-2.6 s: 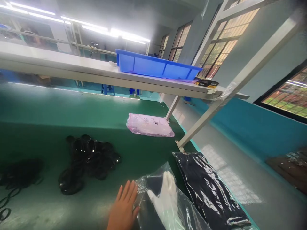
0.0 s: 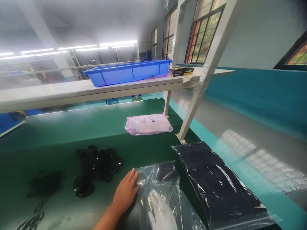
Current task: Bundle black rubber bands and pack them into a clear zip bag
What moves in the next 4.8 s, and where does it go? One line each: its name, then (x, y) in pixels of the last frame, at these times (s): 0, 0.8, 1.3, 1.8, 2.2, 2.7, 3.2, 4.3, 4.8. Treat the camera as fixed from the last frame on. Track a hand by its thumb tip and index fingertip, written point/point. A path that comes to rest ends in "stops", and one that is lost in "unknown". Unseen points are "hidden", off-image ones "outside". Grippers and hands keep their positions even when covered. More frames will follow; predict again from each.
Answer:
clear zip bag: (162, 199) (162, 192) stops
bundle of black rubber bands: hidden (88, 206) (90, 201) (95, 205) (91, 210) (91, 209) (95, 208) (87, 211) (90, 209)
left hand: (137, 187)/(138, 174) (76, 205)/(86, 197) (75, 200)/(71, 198) (57, 220)/(80, 196) (80, 229)/(90, 199) (81, 229)/(90, 199) (80, 187)/(79, 179) outside/(86, 198) (79, 180)/(83, 173)

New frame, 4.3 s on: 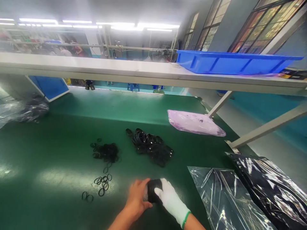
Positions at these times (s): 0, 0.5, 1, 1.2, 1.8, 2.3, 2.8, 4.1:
bundle of black rubber bands: (154, 190) (154, 189) (154, 190) (154, 190) (151, 190) (152, 190) (151, 189) (148, 190)
left hand: (149, 207)/(149, 179) (140, 160)/(139, 155) (136, 175)/(140, 166) (142, 184)/(139, 167) (145, 208)/(145, 180) (145, 208)/(144, 179) (139, 142)/(139, 142) (138, 207)/(140, 181)
right hand: (159, 190)/(159, 184) (154, 190)/(158, 185) (154, 190)/(159, 185) (153, 190)/(159, 185) (154, 190)/(158, 185) (150, 193)/(160, 182) (151, 195)/(163, 181) (146, 196)/(162, 178)

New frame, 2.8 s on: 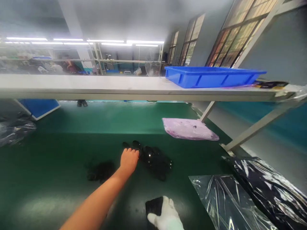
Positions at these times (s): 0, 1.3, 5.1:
clear zip bag: (224, 204) hidden (253, 210)
bundle of black rubber bands: (155, 209) (152, 212) (212, 189)
left hand: (137, 157)/(137, 157) outside/(142, 201) (216, 200)/(214, 196)
right hand: (155, 218)/(166, 197) (150, 219)/(165, 195) (215, 198)/(222, 184)

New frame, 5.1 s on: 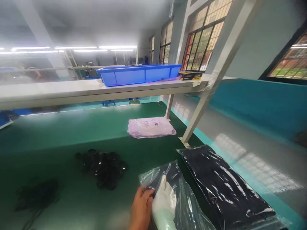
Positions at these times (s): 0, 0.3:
left hand: (150, 196)/(153, 192) (152, 213)/(154, 201)

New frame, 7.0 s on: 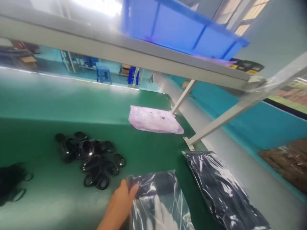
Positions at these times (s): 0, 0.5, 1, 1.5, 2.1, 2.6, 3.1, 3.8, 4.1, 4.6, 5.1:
clear zip bag: (158, 203) (168, 206) (170, 207) (174, 213) (167, 218) stops
bundle of black rubber bands: (141, 186) (152, 184) (154, 182) (151, 187) (152, 182) stops
bundle of black rubber bands: hidden hidden hidden hidden hidden (83, 223) (93, 227) outside outside (84, 228) outside
left hand: (135, 183)/(131, 189) (148, 180)/(148, 174) (155, 183)/(155, 167) (143, 197)/(138, 190) (82, 191)/(87, 188) (85, 172)/(90, 162) (49, 218)/(73, 201) outside/(80, 210) outside/(84, 211) outside/(81, 206) (83, 189)/(89, 188)

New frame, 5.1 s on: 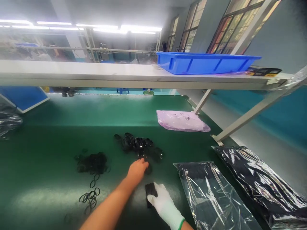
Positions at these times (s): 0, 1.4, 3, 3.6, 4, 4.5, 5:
bundle of black rubber bands: (151, 194) (148, 193) (145, 195) (145, 193) stops
small bunch of black rubber bands: hidden hidden hidden hidden (126, 137) (124, 194) (126, 196)
left hand: (143, 170)/(146, 170) (141, 167)/(141, 163) (137, 215)/(139, 186) (138, 206)/(137, 179) (129, 144)/(131, 134) (126, 195)/(115, 196) (122, 212)/(128, 182)
right hand: (152, 198)/(151, 188) (148, 199)/(151, 188) (143, 199)/(157, 182) (145, 199)/(158, 181) (147, 200)/(159, 183) (143, 196)/(156, 181) (143, 197)/(155, 180)

